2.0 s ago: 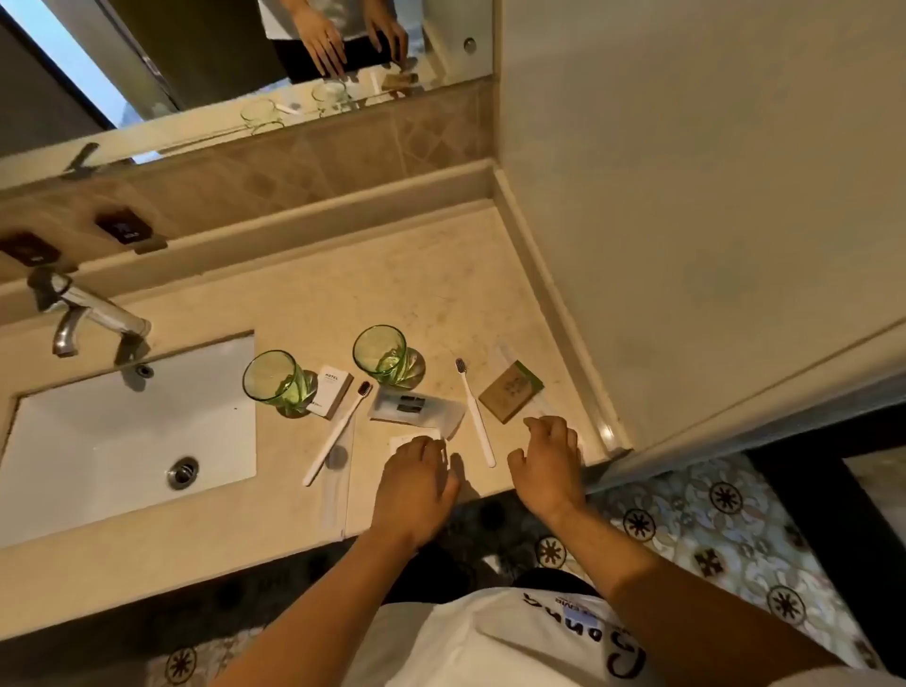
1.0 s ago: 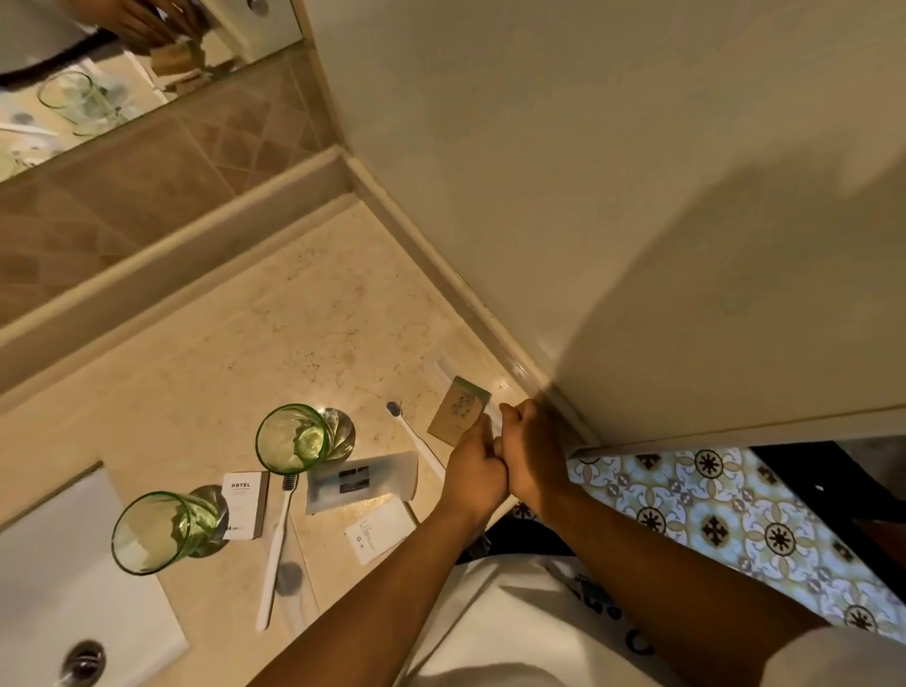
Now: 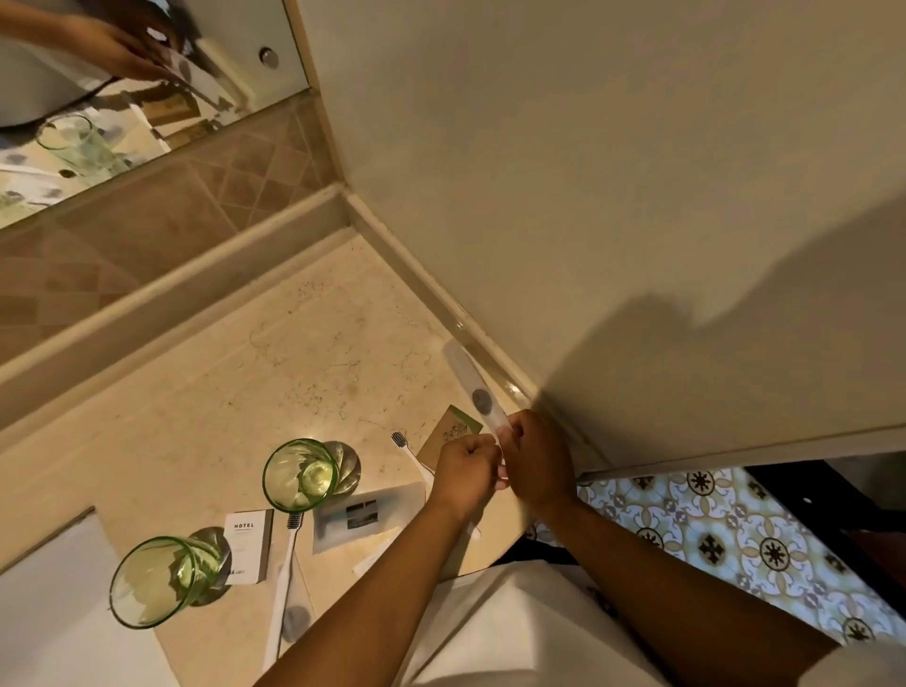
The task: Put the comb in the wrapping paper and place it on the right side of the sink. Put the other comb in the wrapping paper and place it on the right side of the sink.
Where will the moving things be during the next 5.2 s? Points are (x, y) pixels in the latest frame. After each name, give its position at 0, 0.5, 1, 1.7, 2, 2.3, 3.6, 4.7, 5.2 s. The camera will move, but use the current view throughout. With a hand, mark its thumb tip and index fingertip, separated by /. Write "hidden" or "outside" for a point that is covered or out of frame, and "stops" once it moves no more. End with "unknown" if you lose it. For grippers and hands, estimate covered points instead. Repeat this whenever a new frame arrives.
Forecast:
comb in translucent wrapper: (486, 405) (409, 385) (346, 327) (364, 286) (370, 282) (369, 282) (376, 271) stops
left hand: (490, 459)/(506, 456) (400, 365)/(402, 380) (336, 320)/(336, 337) (353, 278)/(351, 302) (356, 277)/(352, 299) (353, 277)/(343, 284) (366, 263)/(354, 243) (253, 553)/(252, 538) (294, 663)/(296, 653)
right hand: (502, 426)/(504, 440) (433, 394)/(428, 399) (377, 361)/(388, 386) (386, 320)/(386, 338) (397, 320)/(401, 323) (393, 315)/(400, 310) (371, 323)/(388, 292) (312, 511)/(330, 509) (344, 591)/(348, 587)

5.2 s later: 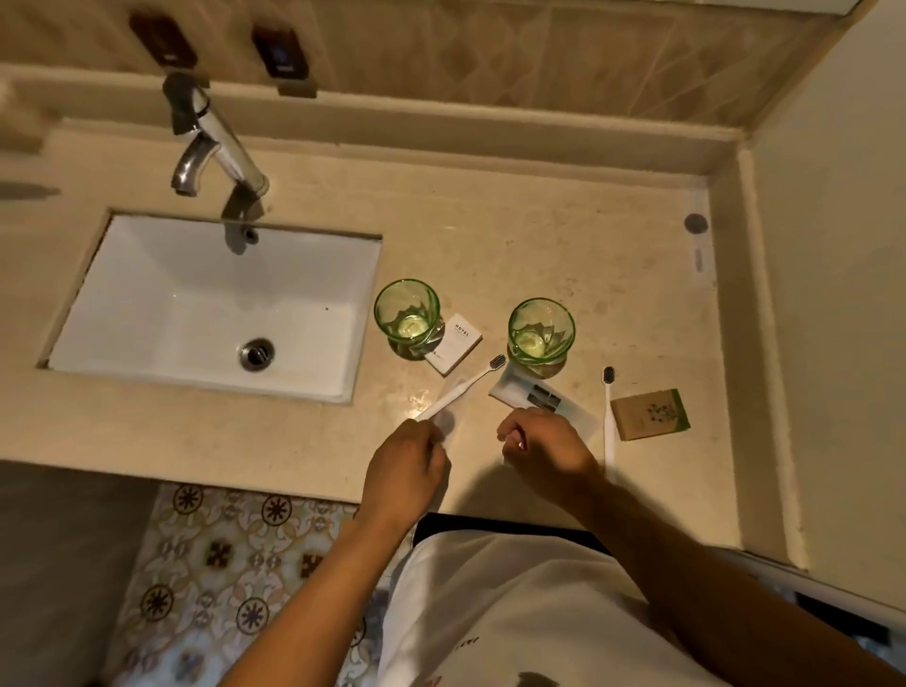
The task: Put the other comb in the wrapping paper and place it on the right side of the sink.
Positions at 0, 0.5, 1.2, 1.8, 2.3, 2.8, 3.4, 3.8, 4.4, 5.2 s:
comb in translucent wrapper: (442, 428) (434, 438) (455, 445) (478, 450) (503, 327) (575, 239) (644, 231) (635, 235) (639, 233) (656, 229)
left hand: (438, 443)/(439, 439) (431, 476)/(410, 469) (447, 468)/(451, 478) (478, 477)/(477, 492) (527, 395)/(529, 411) (602, 287)/(602, 307) (622, 227)/(626, 241) (623, 244)/(634, 227) (625, 241)/(630, 216) (652, 236)/(650, 212)
right hand: (507, 433)/(502, 434) (476, 512)/(477, 493) (466, 486)/(477, 477) (481, 439)/(491, 455) (509, 309)/(510, 333) (586, 267)/(570, 287) (644, 258)/(637, 260) (642, 259)/(638, 266) (627, 258)/(642, 243) (647, 251)/(656, 238)

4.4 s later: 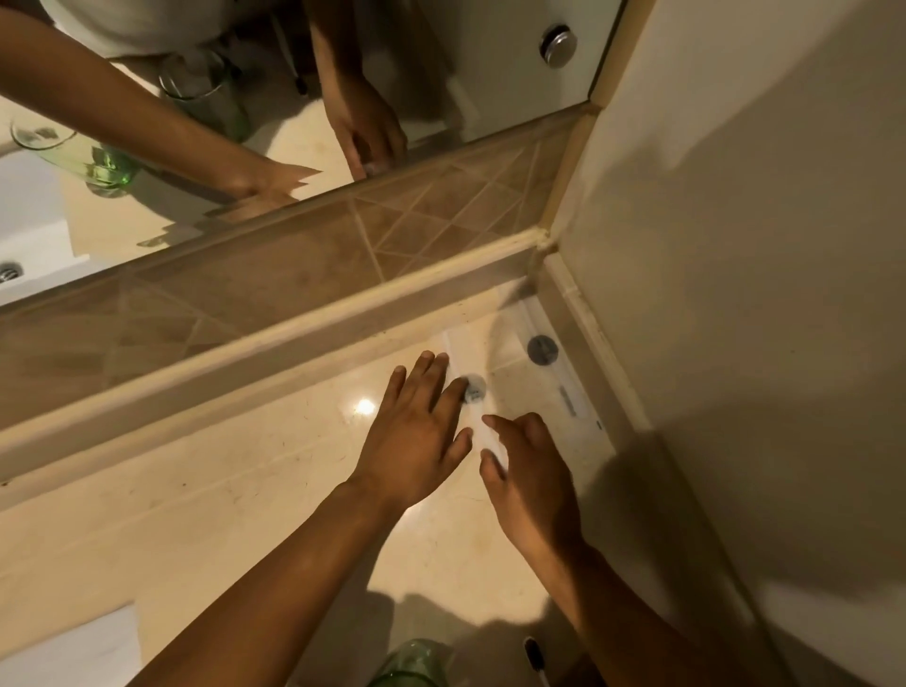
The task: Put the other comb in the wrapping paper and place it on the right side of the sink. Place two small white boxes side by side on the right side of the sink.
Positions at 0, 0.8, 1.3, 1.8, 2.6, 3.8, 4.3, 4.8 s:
comb in translucent wrapper: (478, 405) (496, 388) (496, 391) (493, 382) stops
small white box: outside outside outside outside outside outside outside (401, 506)
left hand: (466, 427)/(458, 378) (495, 405)/(479, 361) (494, 408)/(478, 364) (454, 463)/(429, 424) outside outside outside (388, 503)/(388, 518)
right hand: (480, 452)/(489, 417) (499, 427)/(503, 397) (502, 425)/(507, 394) (501, 499)/(496, 471) outside outside outside/(442, 662) (396, 464)/(407, 428)

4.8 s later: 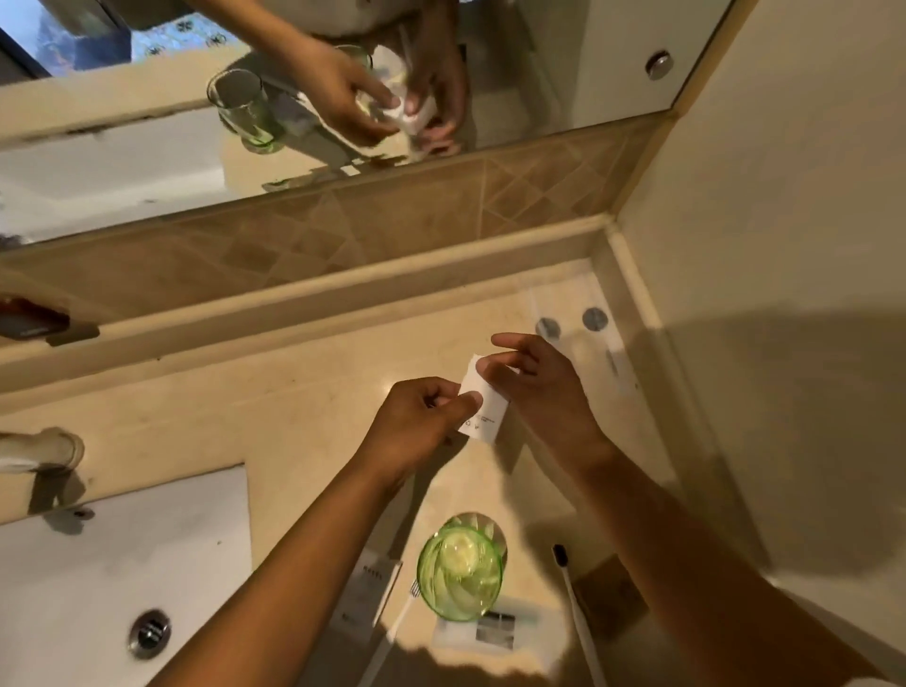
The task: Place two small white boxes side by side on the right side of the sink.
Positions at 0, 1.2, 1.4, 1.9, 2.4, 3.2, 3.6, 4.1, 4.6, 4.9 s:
small white box: (484, 398) (492, 301) stops
small white box: (365, 592) (365, 592) (365, 592) (365, 592) (365, 592) (359, 610) (366, 594) (374, 488) (417, 376) (438, 338)
left hand: (474, 395)/(469, 410) (480, 303)/(478, 331) (481, 304)/(478, 331) (464, 311)/(461, 315) (353, 471)/(367, 465) (351, 670)/(353, 658) (358, 656)/(348, 628) (370, 550)/(369, 540) (411, 392)/(402, 378) (433, 362)/(425, 327)
right hand: (484, 366)/(493, 345) (507, 305)/(512, 282) (509, 303)/(512, 280) (512, 320)/(517, 302) (423, 443)/(403, 439) (359, 586)/(349, 548) (359, 561)/(348, 537) (374, 454)/(353, 427) (442, 364)/(435, 349) (456, 345)/(440, 330)

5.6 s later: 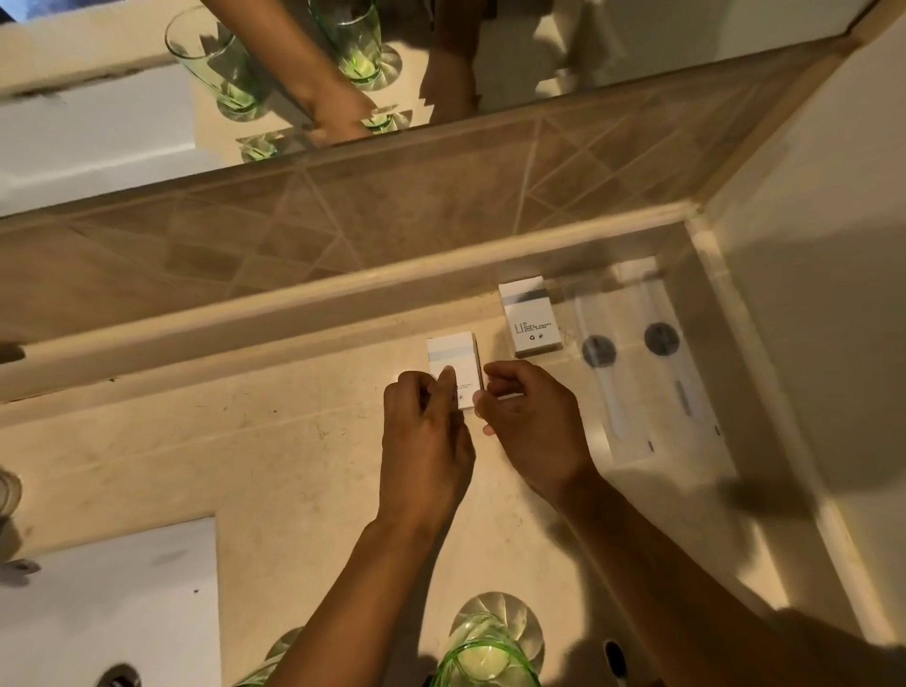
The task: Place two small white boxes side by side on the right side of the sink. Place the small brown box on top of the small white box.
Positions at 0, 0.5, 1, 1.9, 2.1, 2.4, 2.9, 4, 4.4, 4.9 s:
small white box: (456, 368) (468, 353) (484, 324) (488, 342) stops
small brown box: outside outside outside outside outside outside outside (530, 349) (508, 298) (505, 302)
left hand: (447, 424)/(447, 373) (466, 399)/(461, 359) (480, 363)/(475, 329) (482, 408)/(465, 368) (532, 469)/(537, 461) (747, 651)/(743, 624) outside (494, 384)/(486, 347) (480, 328)/(475, 292) (476, 332)/(471, 298)
right hand: (471, 394)/(480, 370) (530, 346)/(529, 322) (525, 341)/(531, 312) (578, 427)/(585, 394) (653, 518)/(650, 481) (735, 673)/(732, 620) outside/(734, 677) (559, 369)/(566, 332) (539, 312)/(554, 273) (533, 319)/(549, 282)

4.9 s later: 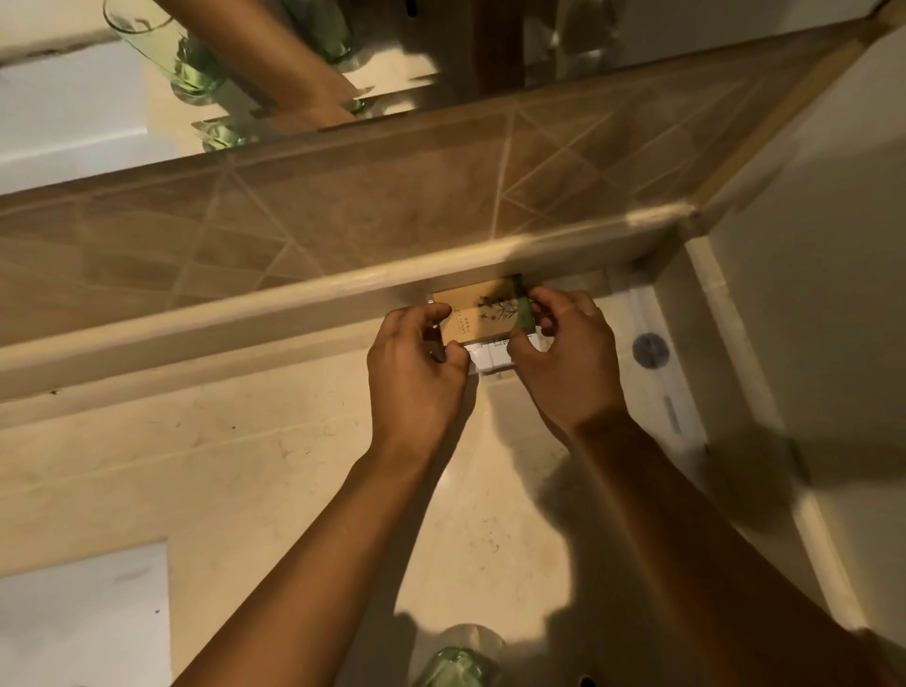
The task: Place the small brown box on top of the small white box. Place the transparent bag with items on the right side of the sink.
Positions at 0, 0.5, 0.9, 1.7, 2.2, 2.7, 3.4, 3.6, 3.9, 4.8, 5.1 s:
transparent bag with razor: outside outside outside outside outside outside (358, 502) (369, 457) (381, 416) (395, 404) (391, 388)
left hand: (450, 344)/(445, 307) (398, 429)/(412, 417) outside/(396, 675) outside outside outside (338, 474)/(340, 478) (352, 436)/(351, 443) (362, 394)/(356, 411) (391, 422)/(383, 363) (389, 404)/(380, 350)
right hand: (513, 328)/(530, 288) (542, 430)/(541, 384) (521, 686)/(493, 618) outside outside outside (370, 504)/(372, 519) (373, 452)/(378, 470) (392, 411)/(397, 422) (397, 412)/(400, 361) (396, 393)/(396, 344)

